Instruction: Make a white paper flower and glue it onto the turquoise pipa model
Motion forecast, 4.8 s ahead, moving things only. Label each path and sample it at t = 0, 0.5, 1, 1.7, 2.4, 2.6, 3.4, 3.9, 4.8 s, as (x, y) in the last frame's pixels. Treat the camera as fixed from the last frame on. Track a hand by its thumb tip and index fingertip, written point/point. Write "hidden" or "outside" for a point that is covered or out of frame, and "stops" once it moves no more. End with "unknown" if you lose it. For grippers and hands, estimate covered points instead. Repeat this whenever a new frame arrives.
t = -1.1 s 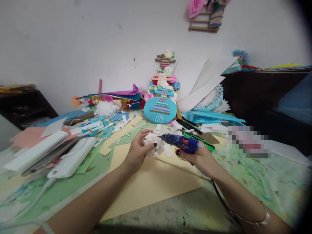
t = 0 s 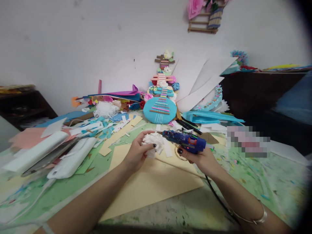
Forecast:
white paper flower: (155, 143) (154, 144) (154, 144) (152, 146) (152, 142) (151, 142) (149, 141) (149, 140) (151, 142)
blue hot glue gun: (186, 141) (186, 142) (187, 142) (188, 142) (181, 144) (178, 146) (177, 148) (178, 148) (174, 151)
left hand: (157, 146)/(154, 133) (157, 146)/(153, 135) (155, 147)/(154, 135) (147, 139)/(152, 137) (158, 147)/(153, 134) (159, 145)/(153, 134) (158, 144)/(152, 134) (157, 143)/(151, 133) (154, 146)/(152, 133)
right hand: (177, 149)/(177, 148) (177, 150)/(178, 150) (177, 151)/(178, 149) (177, 150)/(179, 149) (175, 151)/(177, 151) (174, 154)/(178, 155) (175, 156)/(180, 157) (175, 155)/(180, 157) (177, 159)/(176, 152)

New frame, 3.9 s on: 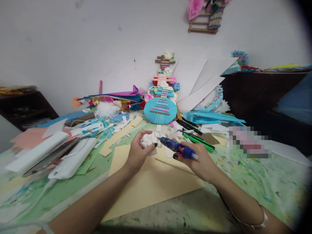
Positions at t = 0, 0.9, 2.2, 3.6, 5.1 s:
white paper flower: (149, 140) (152, 143) (159, 146) (160, 149) (159, 144)
left hand: (157, 144)/(152, 134) (154, 146)/(153, 134) (163, 151)/(159, 137) (166, 155)/(162, 141) (152, 139)/(161, 137)
right hand: (176, 155)/(181, 157) (177, 159)/(177, 152) (180, 146)/(172, 138) (174, 151)/(169, 145) (186, 145)/(184, 145)

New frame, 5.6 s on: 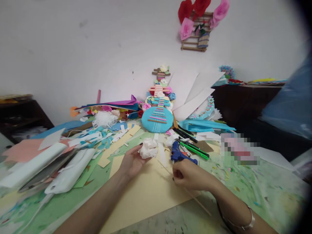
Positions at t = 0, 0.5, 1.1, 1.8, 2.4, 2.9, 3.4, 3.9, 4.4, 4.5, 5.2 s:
thin wooden stick: (184, 188) (185, 146) (181, 147) (176, 146) (167, 146) (169, 146) (171, 147) (174, 145) (181, 144) (181, 145) (182, 147)
left hand: (143, 145)/(146, 140) (145, 145)/(149, 143) (147, 147)/(152, 145) (145, 146)/(148, 143) (144, 147)/(149, 142) (146, 147)/(150, 142) (145, 146)/(151, 143) (146, 148)/(150, 142) (141, 143)/(146, 140) (141, 143)/(146, 139) (132, 140)/(148, 140)
right hand: (180, 178)/(179, 181) (190, 152)/(185, 155) (179, 161)/(173, 162) (176, 156)/(171, 155) (176, 155)/(170, 154) (176, 156)/(171, 156) (177, 157)/(172, 160) (177, 158)/(174, 156) (185, 154)/(180, 156) (184, 154)/(180, 157) (184, 157)/(179, 159)

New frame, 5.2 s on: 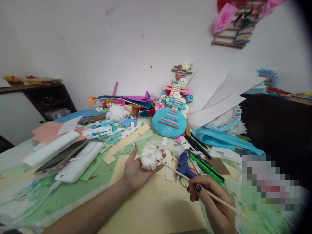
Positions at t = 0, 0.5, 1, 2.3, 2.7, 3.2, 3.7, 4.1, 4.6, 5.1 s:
white paper flower: (151, 157) (155, 165) (157, 171) (161, 178) (161, 181) (166, 172) (167, 177) (168, 180) (169, 179) (169, 182)
thin wooden stick: (202, 189) (196, 173) (196, 173) (191, 172) (199, 172) (190, 187) (189, 183) (193, 183) (193, 189) (192, 183)
left hand: (139, 146)/(156, 147) (151, 150)/(165, 155) (157, 156)/(168, 163) (160, 161)/(168, 167) (163, 168)/(166, 171) (164, 170)/(168, 162) (169, 184)/(173, 171) (172, 183)/(175, 176) (175, 183)/(175, 180) (174, 187)/(174, 180)
right hand: (197, 186)/(190, 186) (200, 174)/(196, 172) (196, 171)/(193, 171) (192, 169)/(190, 171) (207, 165)/(204, 168) (180, 183)/(178, 182) (181, 179)/(179, 178) (183, 177)/(179, 175) (182, 184)/(178, 182) (179, 179)/(178, 177)

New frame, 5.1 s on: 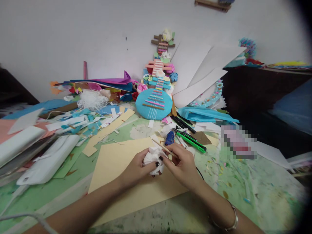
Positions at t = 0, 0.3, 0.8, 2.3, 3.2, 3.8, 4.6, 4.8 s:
white paper flower: (155, 161) (154, 160) (154, 162) (137, 137) (141, 138) stops
blue hot glue gun: (170, 139) (170, 139) (170, 139) (170, 139) (174, 144) (181, 139) (170, 146) (170, 146)
thin wooden stick: (176, 157) (179, 161) (178, 161) (174, 169) (171, 209) stops
left hand: (160, 164)/(160, 157) (158, 165)/(161, 156) (156, 169)/(161, 152) (132, 137)/(140, 131) (132, 135)/(146, 134) stops
right hand: (164, 156)/(163, 154) (165, 157)/(166, 157) (163, 160)/(163, 157) (163, 167)/(164, 170) (178, 152)/(180, 146) (179, 150)/(178, 156) (170, 156)/(177, 164) (170, 157)/(178, 165)

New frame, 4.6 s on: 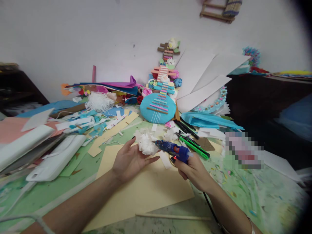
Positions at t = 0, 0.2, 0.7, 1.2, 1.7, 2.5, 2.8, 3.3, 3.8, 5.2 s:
white paper flower: (147, 143) (147, 143) (145, 142) (145, 142) (148, 147) (158, 159) (158, 159) (158, 160) (159, 160) (160, 165)
blue hot glue gun: (175, 150) (174, 150) (176, 152) (179, 143) (190, 145) (191, 149) stops
left hand: (138, 138)/(153, 137) (137, 138)/(153, 137) (137, 137)/(151, 136) (139, 139)/(148, 135) (146, 147)/(150, 144) (158, 170)/(163, 154) (158, 170)/(163, 154) (159, 171)/(164, 154) (161, 171)/(163, 156) (164, 171)/(165, 164)
right hand: (174, 161)/(181, 169) (173, 161)/(181, 171) (175, 162)/(175, 163) (184, 155)/(185, 152) (191, 153)/(198, 154) (167, 160)/(166, 156) (166, 161)/(165, 158) (167, 160)/(165, 157) (167, 161)/(165, 158) (171, 159)/(166, 153)

